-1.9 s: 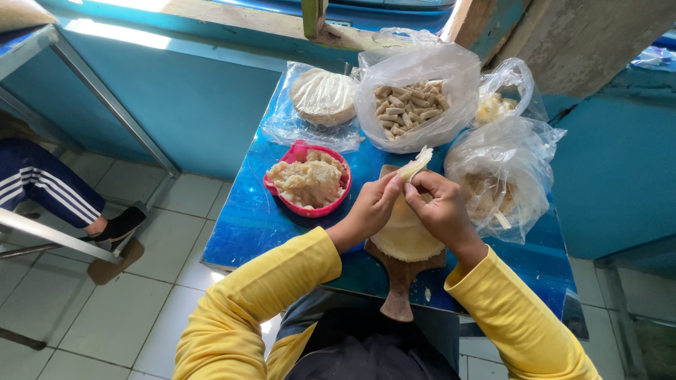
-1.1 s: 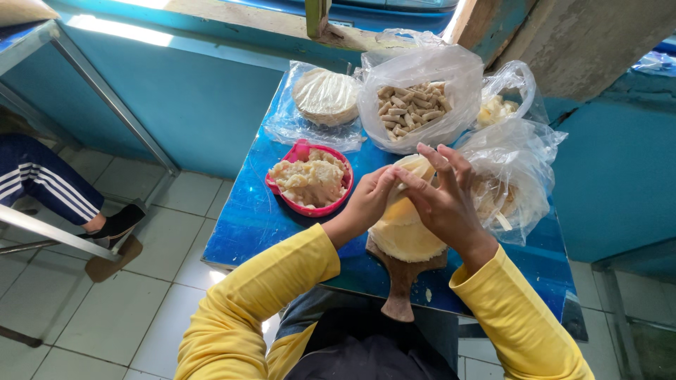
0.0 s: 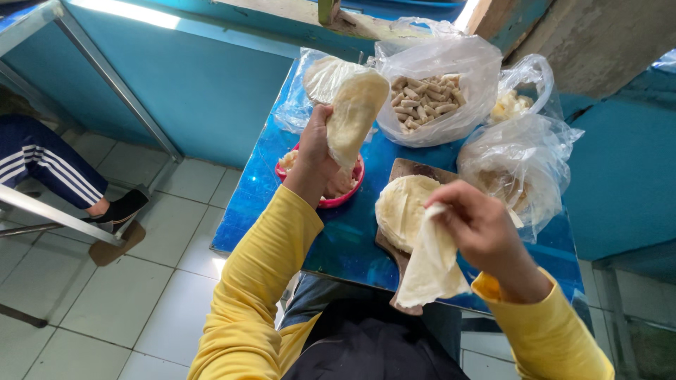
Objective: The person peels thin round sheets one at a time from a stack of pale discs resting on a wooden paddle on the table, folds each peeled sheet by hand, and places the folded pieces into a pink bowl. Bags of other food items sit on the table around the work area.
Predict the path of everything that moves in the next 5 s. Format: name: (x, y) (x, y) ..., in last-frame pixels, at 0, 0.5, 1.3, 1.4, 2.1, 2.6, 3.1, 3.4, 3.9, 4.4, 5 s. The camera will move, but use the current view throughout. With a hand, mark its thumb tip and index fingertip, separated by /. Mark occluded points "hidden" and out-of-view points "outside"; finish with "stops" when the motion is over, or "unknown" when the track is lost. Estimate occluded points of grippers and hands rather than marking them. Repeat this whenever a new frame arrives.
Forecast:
thin pale round wrapper sheets: (355, 114) (376, 133) (398, 147) (406, 154) (436, 183) (433, 196) (434, 191) (433, 194) (384, 133) (386, 140) (434, 169)
thin pale round wrapper: (431, 262) (431, 215) (440, 224) (444, 229) (472, 256) stops
thin pale round wrapper sheets: hidden hidden hidden hidden hidden hidden hidden hidden (463, 155) (468, 171) (496, 167)
left hand: (330, 106)/(349, 103) (349, 118)/(369, 117) (374, 136)/(394, 134) (384, 142)/(404, 141) (421, 177)/(437, 176) (428, 189)/(442, 175) (419, 177)/(435, 166) (418, 179)/(436, 167) (352, 126)/(373, 115) (358, 125)/(386, 110) (416, 158)/(433, 145)
right hand: (440, 213)/(434, 208) (431, 197)/(429, 180) (418, 251)/(423, 242) (422, 215)/(429, 210) (436, 192)/(431, 190) (443, 192)/(439, 172) (443, 192)/(443, 190) (445, 194)/(449, 190) (478, 173)/(467, 165) (492, 169)/(482, 145) (446, 181)/(438, 176)

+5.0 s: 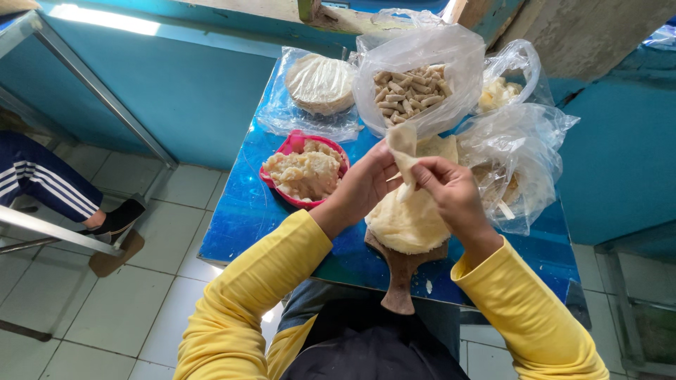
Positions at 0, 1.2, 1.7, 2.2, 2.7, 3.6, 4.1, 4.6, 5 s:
thin pale round wrapper sheets: (405, 158) (421, 197) (400, 185) (401, 184) (412, 185) (407, 190) (405, 196) stops
left hand: (386, 147)/(404, 134) (406, 172)/(416, 175) (379, 150)/(387, 154) (403, 175)/(405, 165) (393, 164)/(371, 139) (396, 162)/(397, 154) (404, 174)/(407, 168) (407, 181)/(413, 173) (408, 183)/(409, 176)
right hand: (416, 169)/(408, 165) (436, 161)/(428, 152) (423, 180)/(419, 157) (425, 176)/(422, 150) (451, 155)/(443, 136) (428, 170)/(431, 152) (416, 177)/(416, 165) (429, 162)/(430, 164) (427, 172)/(418, 164)

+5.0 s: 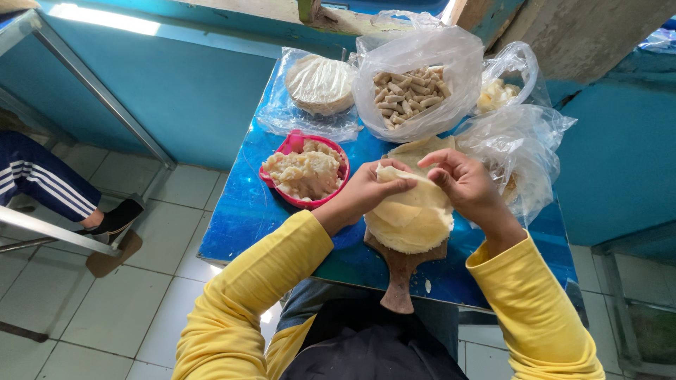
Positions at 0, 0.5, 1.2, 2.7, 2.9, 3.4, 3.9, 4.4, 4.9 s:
thin pale round wrapper sheets: (409, 197) (406, 201) (401, 197) (392, 186) (390, 180) (373, 179) (349, 152) (405, 197) (413, 203)
thin pale round wrapper: hidden hidden hidden hidden hidden (394, 229) (482, 361) (445, 295) (463, 310)
left hand: (411, 184)/(412, 177) (411, 178)/(408, 157) (397, 161)/(407, 167) (389, 150)/(396, 161) (385, 148)/(394, 159) (369, 138)/(390, 152) (360, 115)/(368, 124) (425, 224)/(420, 215) (440, 262)/(433, 238)
right hand: (430, 173)/(420, 164) (430, 177)/(425, 177) (413, 186)/(424, 176) (399, 199)/(406, 179) (408, 193)/(399, 189) (412, 261)/(411, 259) (465, 354)/(467, 327) (455, 297)/(453, 283) (463, 295)/(461, 285)

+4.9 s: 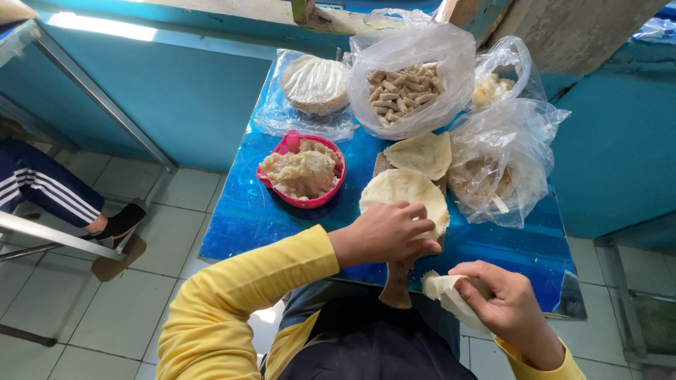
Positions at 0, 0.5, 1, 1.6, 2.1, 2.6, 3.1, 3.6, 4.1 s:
thin pale round wrapper sheets: (420, 154) (420, 154) (420, 154) (420, 154) (411, 153) (420, 144) (400, 124) (405, 116) (406, 130)
thin pale round wrapper: (454, 298) (464, 260) (422, 161) (396, 203) (414, 206) (396, 208) stops
left hand: (434, 253)/(426, 231) (426, 248)/(443, 214) (408, 172)/(413, 164) (377, 225)/(386, 217) (412, 247)/(426, 207) (428, 166)/(424, 128) (396, 144)/(406, 130) (396, 145)/(408, 128) (391, 141)/(400, 131)
right hand: (457, 284)/(455, 274) (488, 229)/(475, 239) (457, 178)/(455, 168) (423, 232)/(419, 223) (433, 148)/(438, 139) (435, 123)/(442, 108) (407, 149)/(414, 133) (411, 146)/(414, 141) (425, 131)/(420, 135)

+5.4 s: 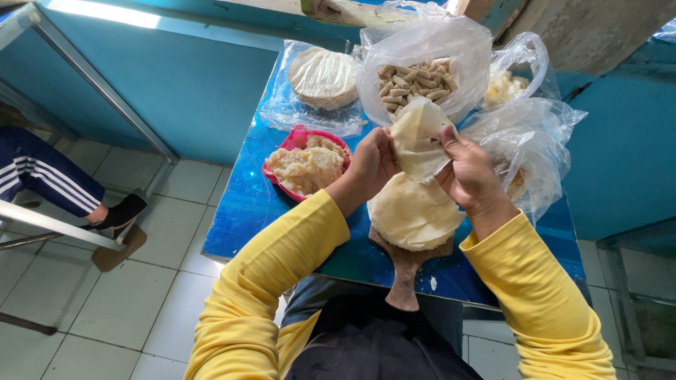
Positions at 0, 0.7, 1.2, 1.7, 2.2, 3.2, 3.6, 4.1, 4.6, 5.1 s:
thin pale round wrapper sheets: (420, 139) (409, 141) (393, 268) (377, 267) (335, 254) (281, 251) (284, 250) (287, 250) (307, 249) (361, 268)
thin pale round wrapper: hidden hidden hidden hidden (419, 260) (409, 203) (399, 211) (403, 213) (404, 213) (402, 207)
left hand: (389, 134)/(406, 129) (378, 112)/(389, 114) (382, 260)/(387, 254) (378, 270)/(367, 259) (307, 234)/(328, 221) (242, 237)/(273, 218) (247, 236)/(276, 218) (250, 237)/(278, 220) (278, 236)/(302, 218) (339, 265)/(358, 225)
right hand: (450, 127)/(424, 124) (449, 132)/(425, 125) (418, 254)/(397, 237) (410, 268)/(391, 257) (458, 248)/(430, 238) (414, 237)/(397, 209) (401, 192)/(389, 178) (391, 191)/(386, 183) (386, 184)/(390, 163) (398, 237)/(382, 242)

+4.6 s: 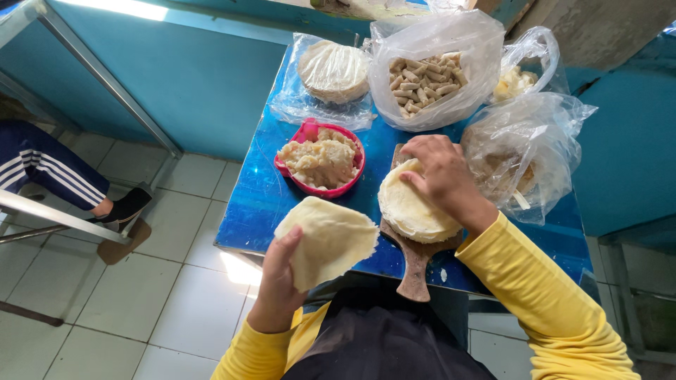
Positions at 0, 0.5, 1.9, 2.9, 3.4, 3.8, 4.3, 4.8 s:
thin pale round wrapper sheets: (325, 241) (380, 258) (374, 247) (382, 251) (385, 251) (385, 255) (377, 251) (383, 245)
left hand: (296, 228)/(318, 210) (358, 256)/(374, 217) (383, 253)/(384, 239) (387, 257)/(390, 254) (389, 261)/(391, 256) (376, 246)/(375, 244) (387, 259)/(385, 248) (373, 251)/(372, 241)
right hand: (400, 176)/(404, 156) (415, 228)/(398, 233) (400, 249)/(406, 245) (393, 273)/(401, 258) (406, 262)/(408, 254) (407, 258)/(405, 256) (399, 251)/(382, 228) (391, 251)/(381, 238)

